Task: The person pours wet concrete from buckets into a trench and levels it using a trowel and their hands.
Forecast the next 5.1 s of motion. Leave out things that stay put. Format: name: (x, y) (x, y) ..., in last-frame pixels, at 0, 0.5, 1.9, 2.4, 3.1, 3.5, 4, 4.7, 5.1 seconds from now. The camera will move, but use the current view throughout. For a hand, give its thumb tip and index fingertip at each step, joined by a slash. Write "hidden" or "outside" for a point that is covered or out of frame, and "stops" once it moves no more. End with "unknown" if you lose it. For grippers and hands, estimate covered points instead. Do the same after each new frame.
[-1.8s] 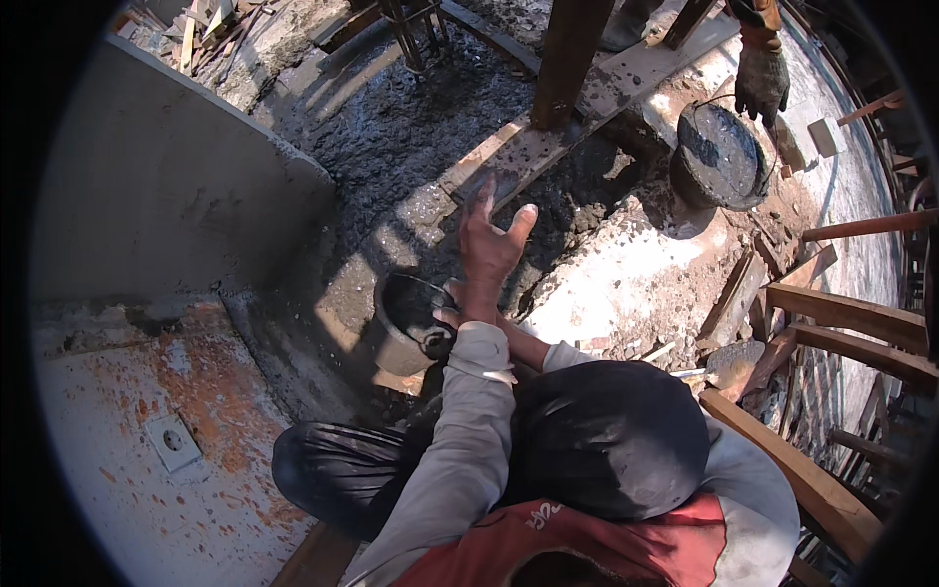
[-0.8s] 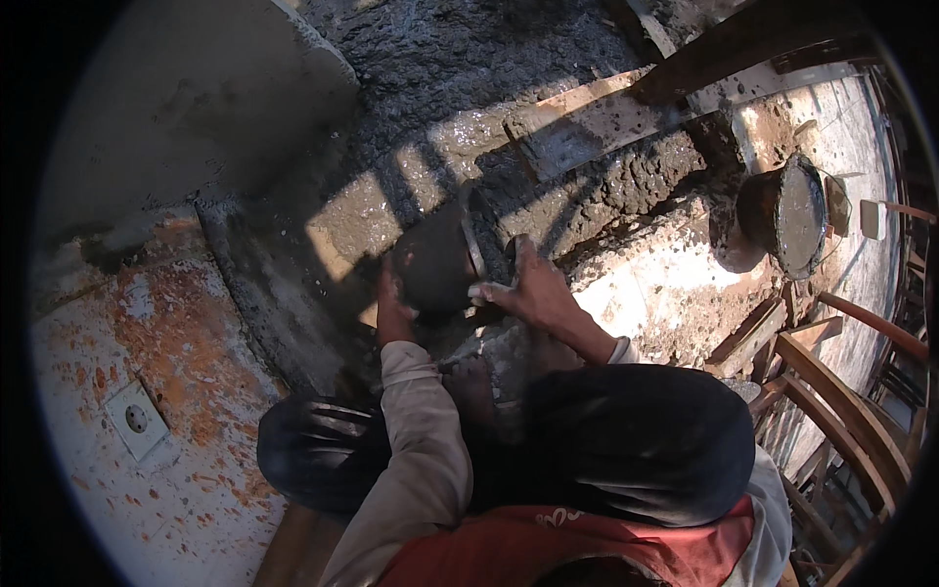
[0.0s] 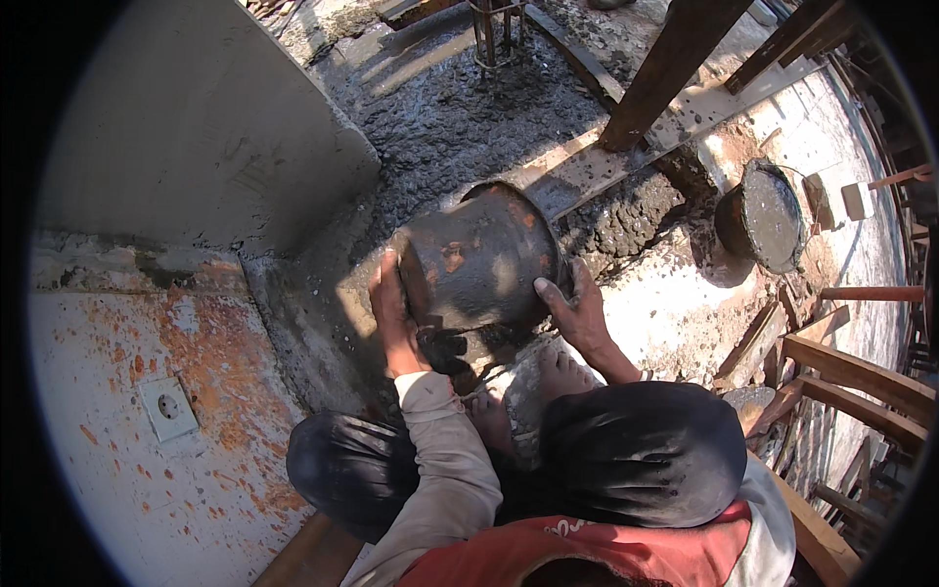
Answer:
black cement-coated bucket: (477, 261) (518, 246) (609, 223) (794, 103) (774, 132) stops
orange cement-coated bucket: (760, 216) (760, 216) (760, 216) (760, 216) (760, 216) (766, 218) (751, 247) (641, 305) (542, 286)
left hand: (397, 252)/(417, 248) (483, 199)/(474, 187) (522, 215)/(541, 196) (507, 232)/(535, 223) (476, 229)/(496, 225) (491, 235)/(515, 228) (506, 243)/(526, 238) (562, 299)/(582, 298) (505, 298)/(533, 284)
right hand: (545, 280)/(563, 266) (580, 276)/(587, 269) (773, 220)/(746, 207) (830, 87)/(819, 89) (822, 237)/(816, 240) (761, 251)/(765, 242) (790, 225)/(781, 222) (736, 298)/(723, 294) (702, 310)/(658, 304)

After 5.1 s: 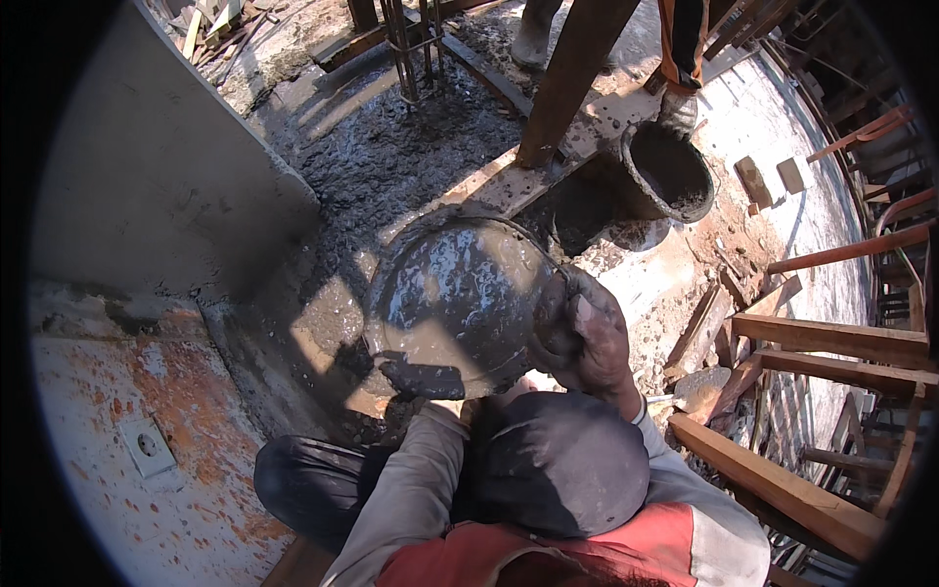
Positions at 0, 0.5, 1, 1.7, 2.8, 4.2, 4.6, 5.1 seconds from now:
orange cement-coated bucket: (462, 305) (409, 289) (424, 242) (433, 258) (683, 238) (740, 236) stops
left hand: (436, 322)/(461, 306) (324, 285)/(335, 264) (361, 218)/(355, 202) (347, 227)/(355, 218) (398, 207)/(412, 207) (253, 310)/(254, 301) (261, 319)/(261, 315) (266, 314)/(264, 303)
right hand: (590, 300)/(547, 302) (477, 292)/(476, 289) (509, 287)/(492, 279) (500, 271)/(489, 259) (675, 143)/(678, 145) (577, 310)/(574, 290) (638, 376)/(653, 362) (671, 384)/(694, 375)

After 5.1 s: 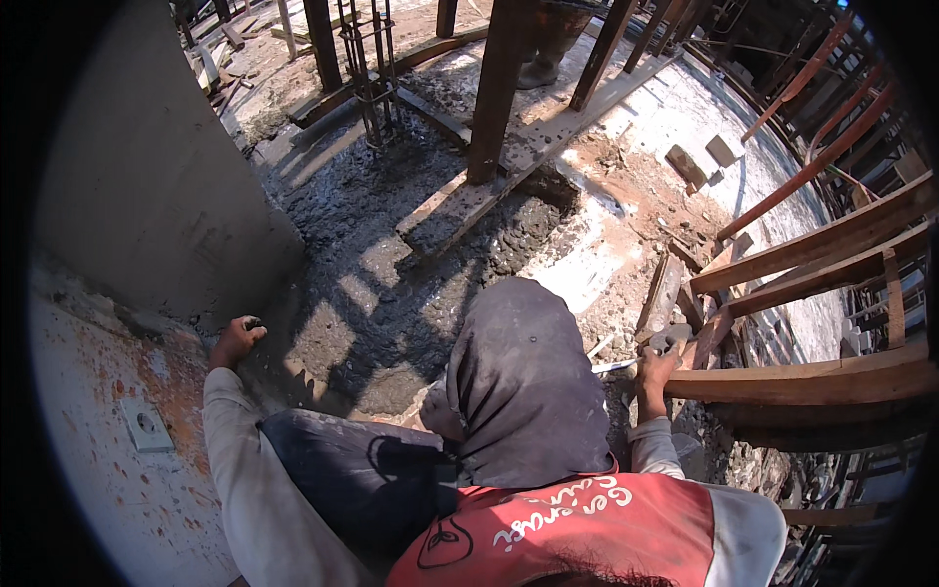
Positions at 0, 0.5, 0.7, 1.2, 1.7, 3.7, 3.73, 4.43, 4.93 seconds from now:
metal trowel with wooden handle: (668, 342) (520, 229) (497, 218) (461, 237) (460, 212) (387, 222) (392, 208) (411, 285) (383, 340)
right hand: (646, 347)/(667, 337) (556, 292)/(552, 280) (525, 257)/(526, 248) (492, 276)/(487, 264) (478, 248)/(472, 236) (449, 215)/(428, 218) (450, 201)/(430, 205) (452, 284)/(448, 270) (431, 358)/(430, 347)

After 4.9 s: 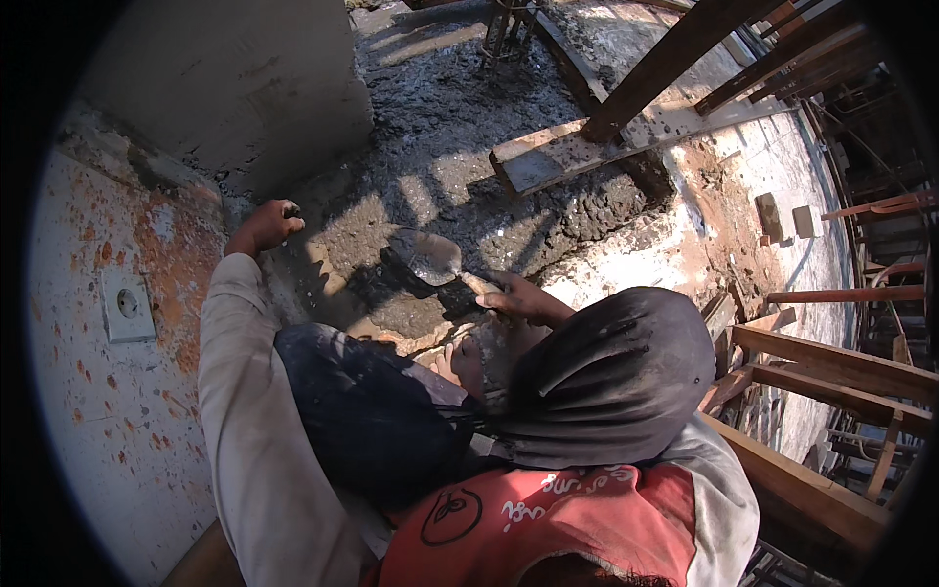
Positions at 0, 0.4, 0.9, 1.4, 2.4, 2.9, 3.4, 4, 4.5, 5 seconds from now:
metal trowel with wooden handle: (431, 258) (388, 284) (519, 226) (469, 240) (398, 170) (432, 245) (476, 265) (507, 267) (529, 193) (510, 210)
left hand: (302, 224)/(298, 210) (295, 233)/(291, 220) (297, 233)/(292, 220) (297, 230)/(292, 216) (292, 260)/(284, 251) (296, 241)/(290, 229) (303, 231)/(299, 221) (300, 238)/(295, 222) (301, 225)/(300, 211) (300, 232)/(299, 219)
right hand: (482, 300)/(481, 284) (422, 306)/(430, 292) (544, 254)/(541, 260) (497, 268)/(502, 258) (419, 188)/(425, 189) (474, 258)/(479, 253) (518, 261)/(507, 264) (533, 276)/(521, 268) (572, 268)/(569, 242) (557, 264)/(556, 239)

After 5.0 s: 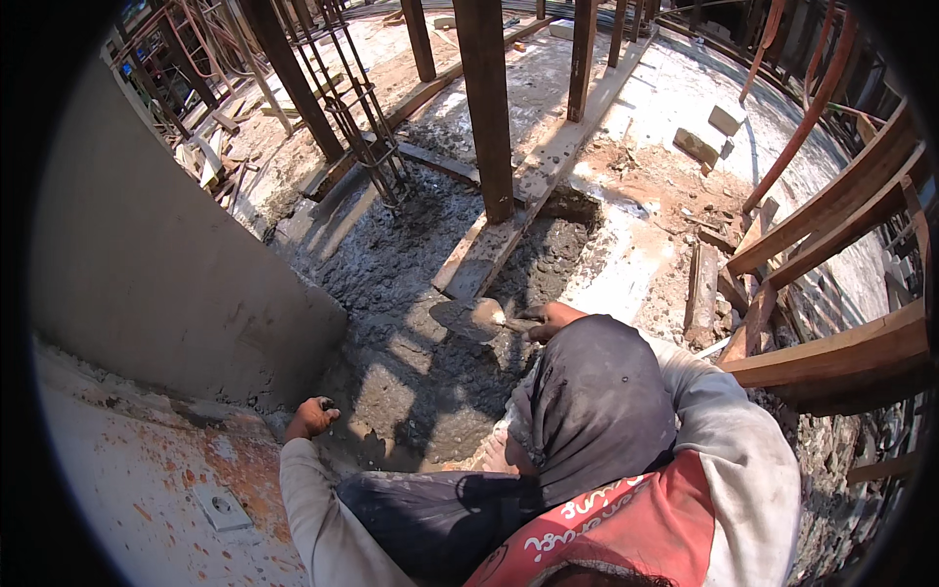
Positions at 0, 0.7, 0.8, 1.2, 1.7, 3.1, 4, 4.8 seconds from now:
metal trowel with wooden handle: (471, 318) (692, 262) (713, 290) hidden hidden hidden hidden hidden
left hand: (336, 414)/(331, 405) (344, 399)/(336, 388) (351, 396)/(343, 385) (348, 402)/(336, 390) (356, 393)/(348, 385) (352, 396)/(346, 393) stops
right hand: (530, 335)/(521, 315) (679, 292)/(682, 292) (696, 314)/(702, 315) (650, 255)/(645, 236) (451, 459)/(430, 458) (444, 402)/(411, 389) stops

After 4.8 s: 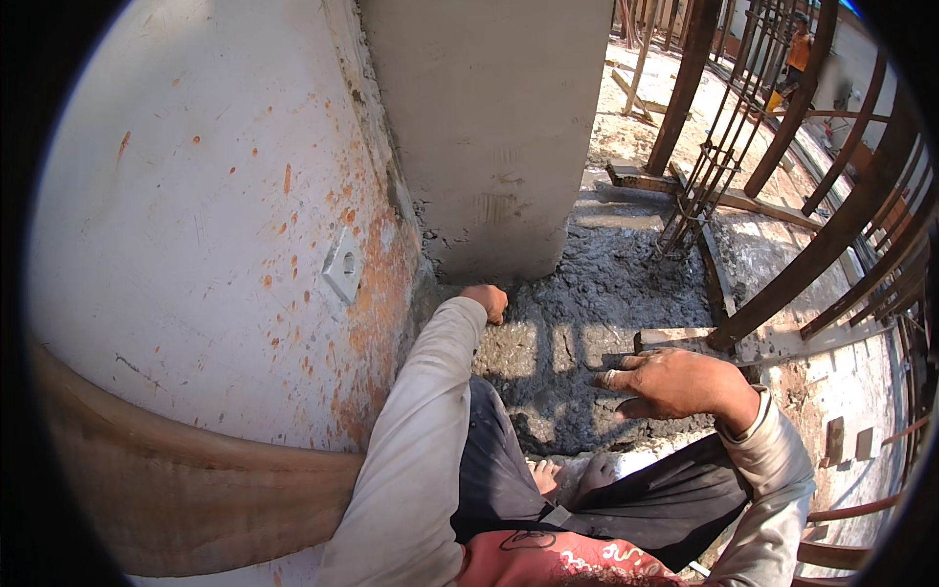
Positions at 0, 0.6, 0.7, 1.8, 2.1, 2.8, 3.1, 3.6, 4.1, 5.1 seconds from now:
left hand: (498, 321)/(495, 314) (512, 286)/(511, 278) (513, 325)/(518, 312) (503, 333)/(503, 321) (510, 330)/(510, 317) (502, 324)/(502, 313) (503, 327)/(505, 316) (502, 328)/(503, 316) (504, 331)/(502, 320) (501, 335)/(501, 323)
right hand: (624, 417)/(608, 381) (621, 423)/(601, 387) (622, 420)/(602, 387) (605, 425)/(578, 385) (611, 420)/(582, 380) (609, 420)/(582, 382) (613, 418)/(585, 382) (607, 424)/(590, 389) (608, 429)/(586, 389) (658, 416)/(654, 379)

